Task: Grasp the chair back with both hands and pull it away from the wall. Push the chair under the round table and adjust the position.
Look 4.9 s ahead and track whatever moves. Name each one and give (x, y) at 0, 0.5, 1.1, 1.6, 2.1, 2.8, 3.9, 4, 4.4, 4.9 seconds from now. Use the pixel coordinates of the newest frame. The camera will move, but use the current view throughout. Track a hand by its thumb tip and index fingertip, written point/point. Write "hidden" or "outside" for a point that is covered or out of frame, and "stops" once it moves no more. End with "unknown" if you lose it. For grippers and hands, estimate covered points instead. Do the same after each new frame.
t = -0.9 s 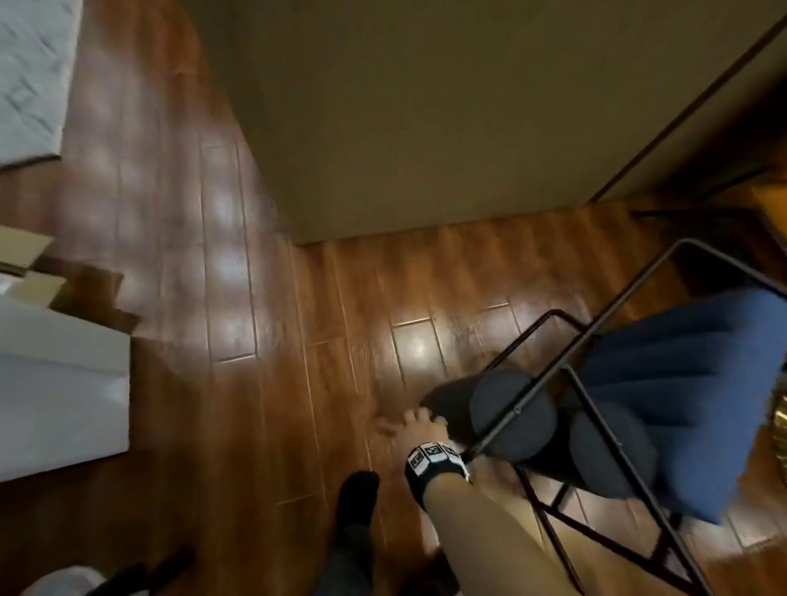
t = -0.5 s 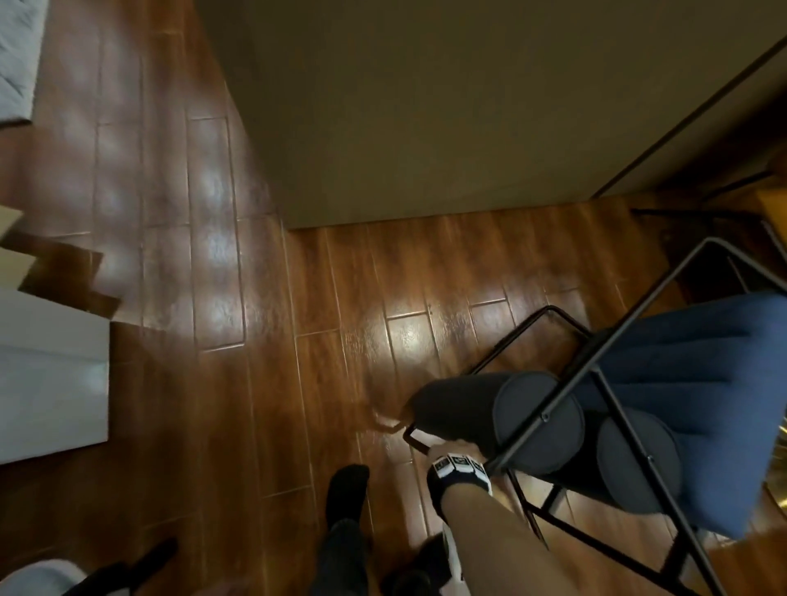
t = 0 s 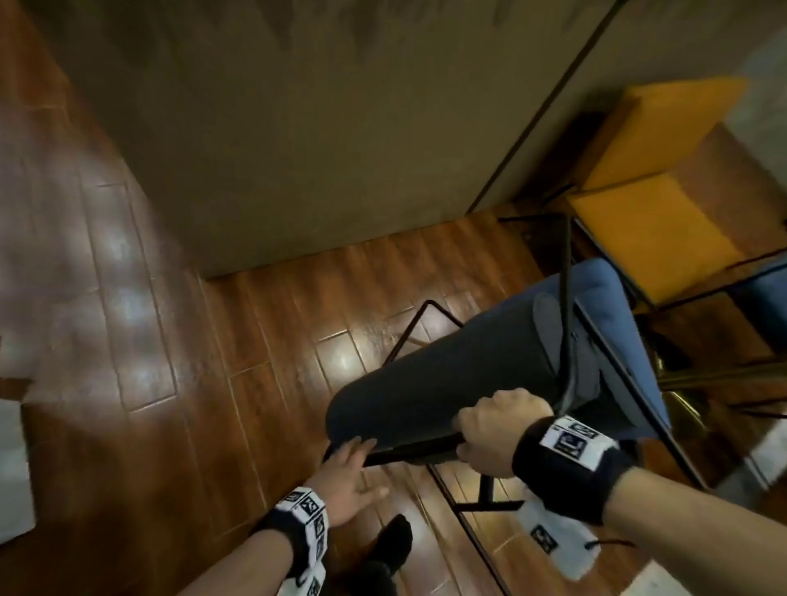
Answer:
blue-seated armchair with black metal frame: (541, 344) (719, 448) outside (721, 587) hidden hidden hidden hidden outside outside
left hand: (391, 484)/(378, 439) (551, 529)/(530, 528) outside/(598, 595) outside unknown
right hand: (456, 444)/(466, 436) outside outside outside unknown

